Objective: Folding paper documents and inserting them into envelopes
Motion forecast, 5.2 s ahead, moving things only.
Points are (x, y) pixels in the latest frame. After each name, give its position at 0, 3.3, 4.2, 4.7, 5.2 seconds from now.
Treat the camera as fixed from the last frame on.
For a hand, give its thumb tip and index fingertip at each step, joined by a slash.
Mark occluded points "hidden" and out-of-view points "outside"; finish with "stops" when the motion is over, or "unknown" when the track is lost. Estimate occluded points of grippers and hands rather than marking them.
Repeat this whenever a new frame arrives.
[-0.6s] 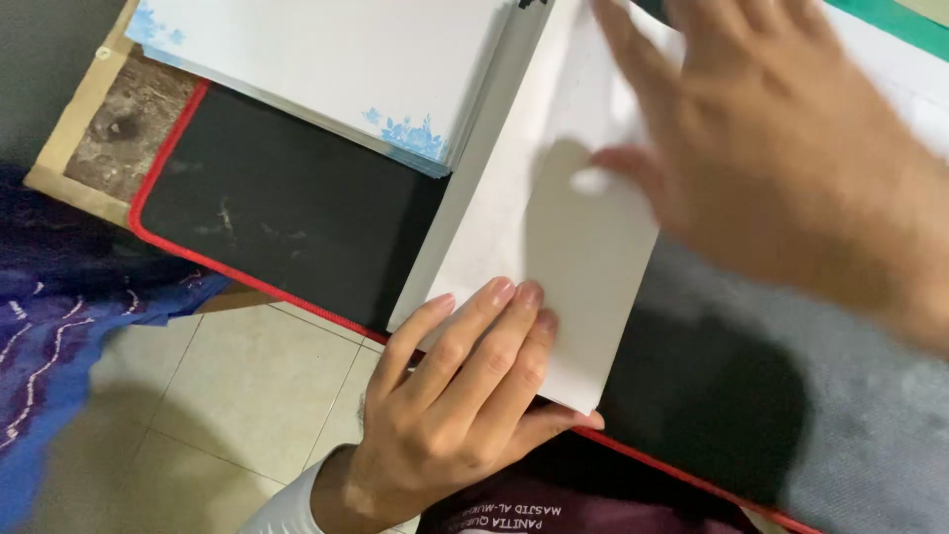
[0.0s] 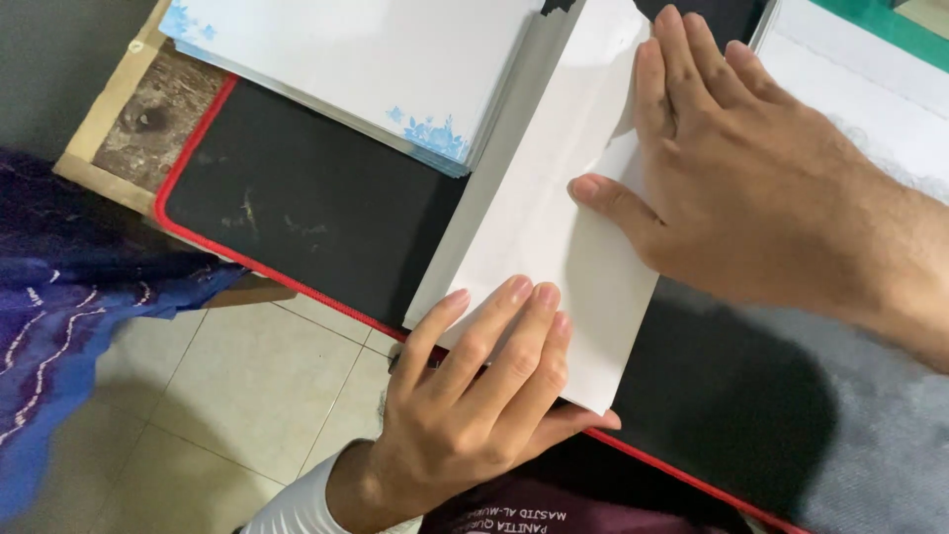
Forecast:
white printed delivery form: hidden hidden outside (897, 384) (857, 294)
left hand: (628, 418)/(564, 321) (801, 448)/(856, 331) (797, 421)/(925, 347) (848, 423)/(873, 451) (782, 360)/(693, 283)

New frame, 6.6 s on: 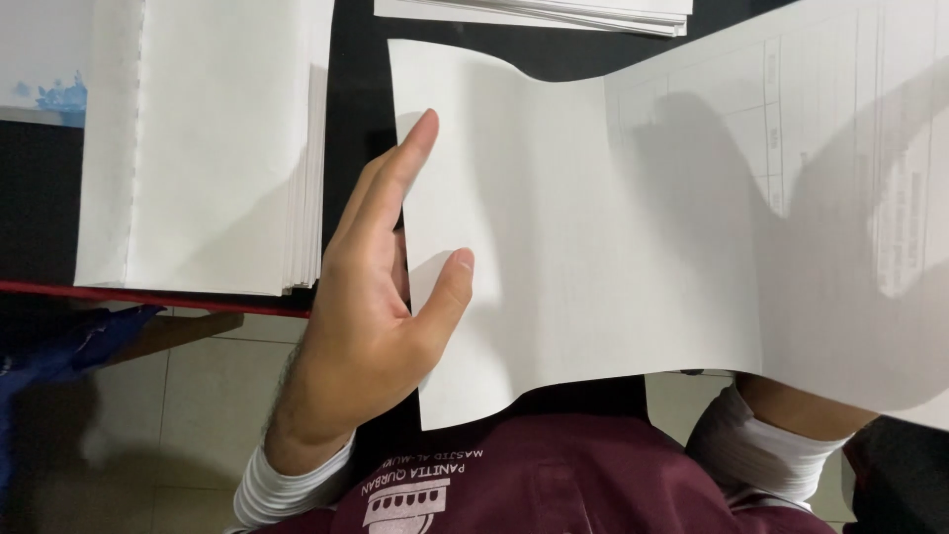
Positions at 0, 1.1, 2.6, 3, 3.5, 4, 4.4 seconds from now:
white printed delivery form: (682, 223) (551, 279) (542, 258) (551, 302) (544, 318) (537, 318) (593, 265)
left hand: (461, 251)/(427, 121) (481, 225)/(460, 160) (503, 251)/(518, 143) (524, 253)/(569, 192) (540, 252)/(572, 201) (535, 246)/(587, 188) (520, 239)/(548, 173)

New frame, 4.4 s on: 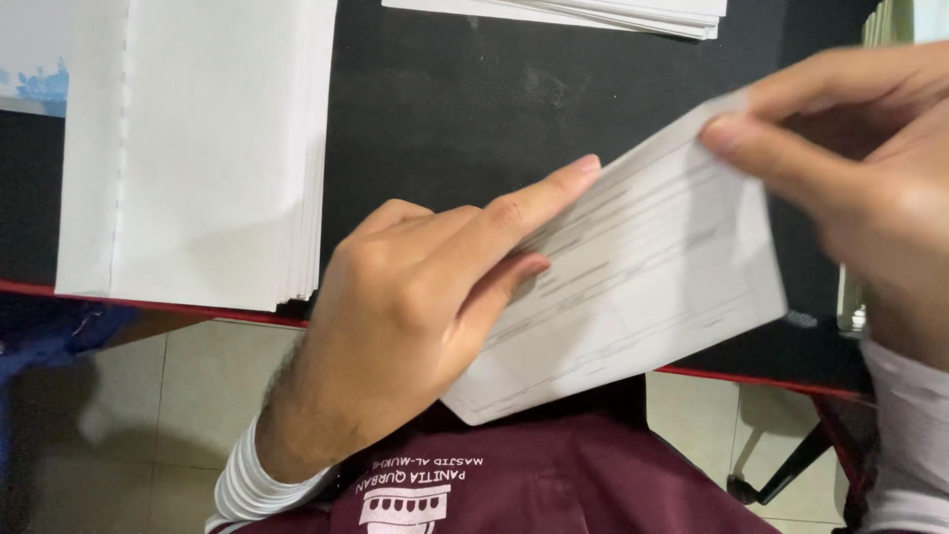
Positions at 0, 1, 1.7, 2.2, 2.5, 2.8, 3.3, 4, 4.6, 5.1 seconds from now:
white printed delivery form: (615, 274) (641, 250) (571, 204) (581, 211) (579, 209) (578, 200) (577, 187) (583, 182) (560, 182) (582, 184)
left hand: (541, 245)/(578, 178) (470, 232)/(508, 195) (521, 135)/(494, 63) (518, 145)/(480, 107) (509, 146)/(495, 144) (516, 200)/(561, 136) (522, 240)/(554, 183) (503, 232)/(562, 208) (475, 337)/(552, 214) (478, 339)/(555, 212)
right hand: (709, 125)/(730, 123) (808, 80)/(808, 113) (743, 106)/(675, 103) (701, 128)/(689, 131) (717, 165)/(685, 142) (649, 193)/(636, 109) (591, 214)/(611, 115) (549, 235)/(633, 122) (477, 288)/(605, 135) (564, 307)/(645, 120)

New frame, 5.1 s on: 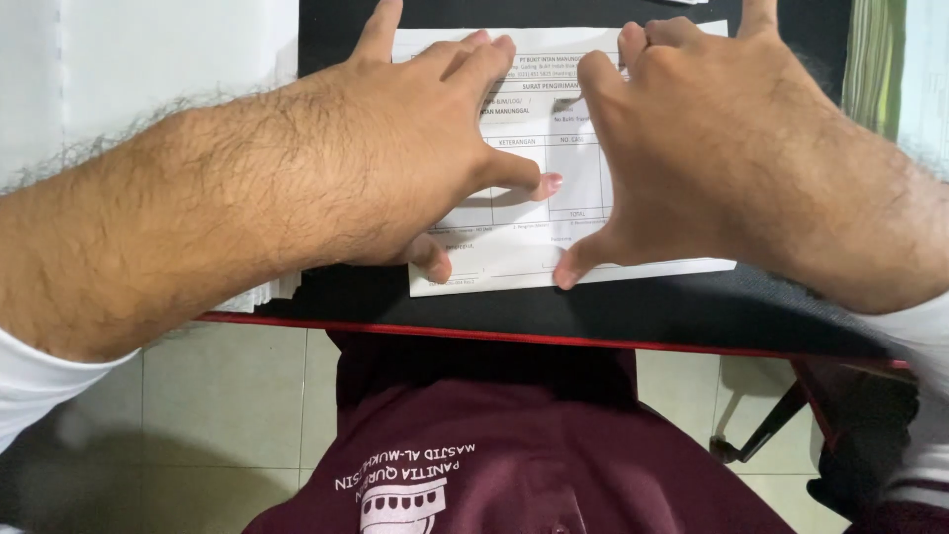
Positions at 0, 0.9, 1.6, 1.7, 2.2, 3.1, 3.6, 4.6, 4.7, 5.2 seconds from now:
white printed delivery form: (571, 159) (558, 162) (552, 160) (557, 162) (547, 158) (545, 161) (557, 158) (565, 147) stops
left hand: (470, 326)/(543, 189) (433, 294)/(560, 108) (514, 275)/(546, 81) (501, 298)/(551, 89) (422, 318)/(546, 114) (445, 320)/(457, 50) (447, 319)/(459, 44) (444, 310)/(499, 83) (442, 311)/(498, 84) (448, 306)/(508, 102)
right hand: (556, 288)/(633, 88) (691, 295)/(622, 65) (710, 289)/(559, 74) (709, 290)/(556, 78) (606, 319)/(552, 66) (546, 300)/(516, 55) (698, 286)/(703, 47) (699, 275)/(657, 94) stops

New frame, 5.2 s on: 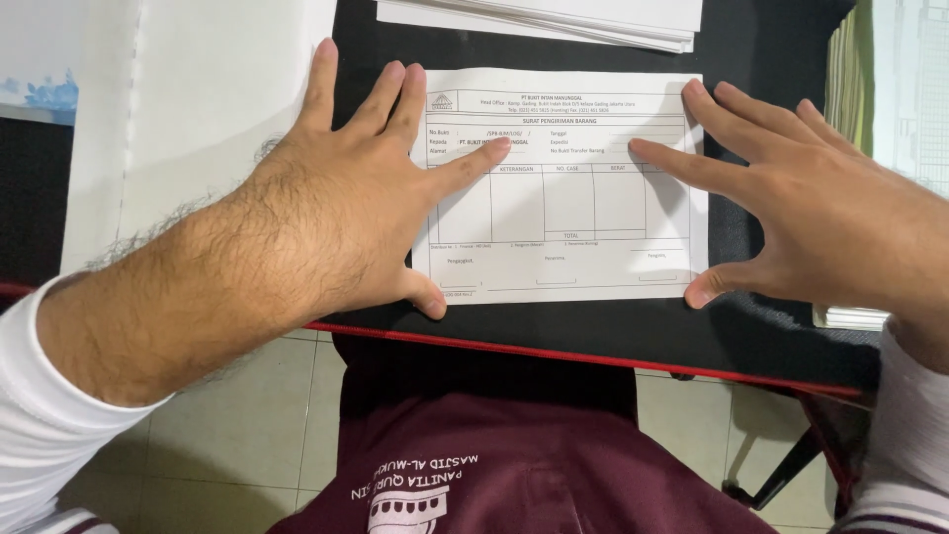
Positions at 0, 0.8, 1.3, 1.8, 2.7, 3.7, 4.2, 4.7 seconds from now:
white printed delivery form: (556, 185) (560, 191) (535, 214) (528, 192) (523, 188) (522, 182) stops
left hand: (446, 326)/(505, 143) (445, 166)/outside (386, 171)/(425, 168) (460, 193)/(503, 214) (570, 284)/(576, 248) (593, 372)/(571, 251) (591, 362)/(557, 253) (595, 359)/(560, 247)
right hand: (688, 308)/(639, 144) (686, 316)/(648, 140) (661, 180)/(692, 60) (661, 272)/(645, 228) (622, 278)/(595, 199) (628, 297)/(584, 203) unknown

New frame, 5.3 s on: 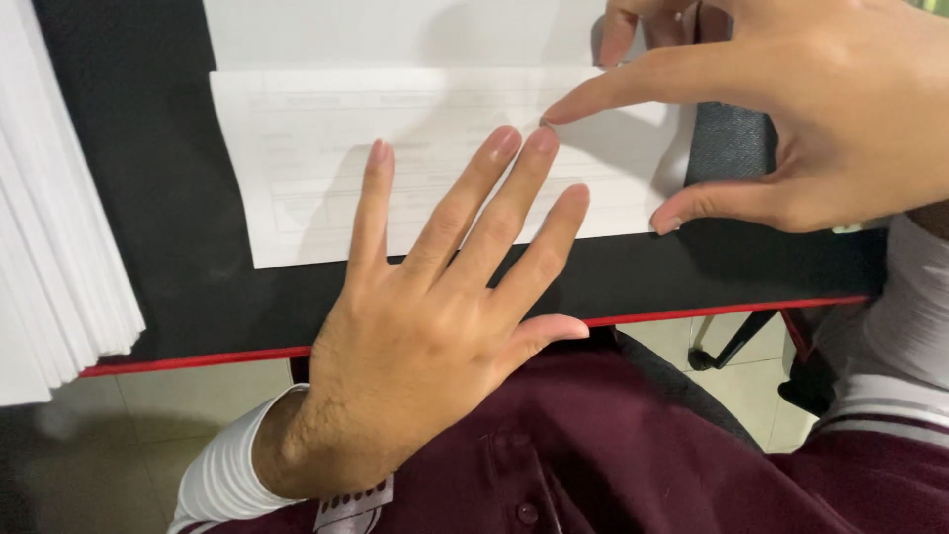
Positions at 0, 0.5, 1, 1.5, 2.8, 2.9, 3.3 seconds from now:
white printed delivery form: (452, 89) (460, 84) (492, 86) (497, 81) (496, 87) (488, 92) (496, 83)
left hand: (596, 329)/(582, 189) (605, 325)/(592, 192) (607, 346)/(539, 166) (585, 313)/(523, 188) (506, 251)/(436, 160) (499, 252)/(431, 149) (471, 235)/(367, 103)
right hand: (647, 224)/(569, 112) (654, 226)/(566, 109) (650, 235)/(567, 121) (679, 216)/(502, 161) (682, 237)/(588, 131) (677, 237)/(618, 121) (688, 236)/(694, 104)

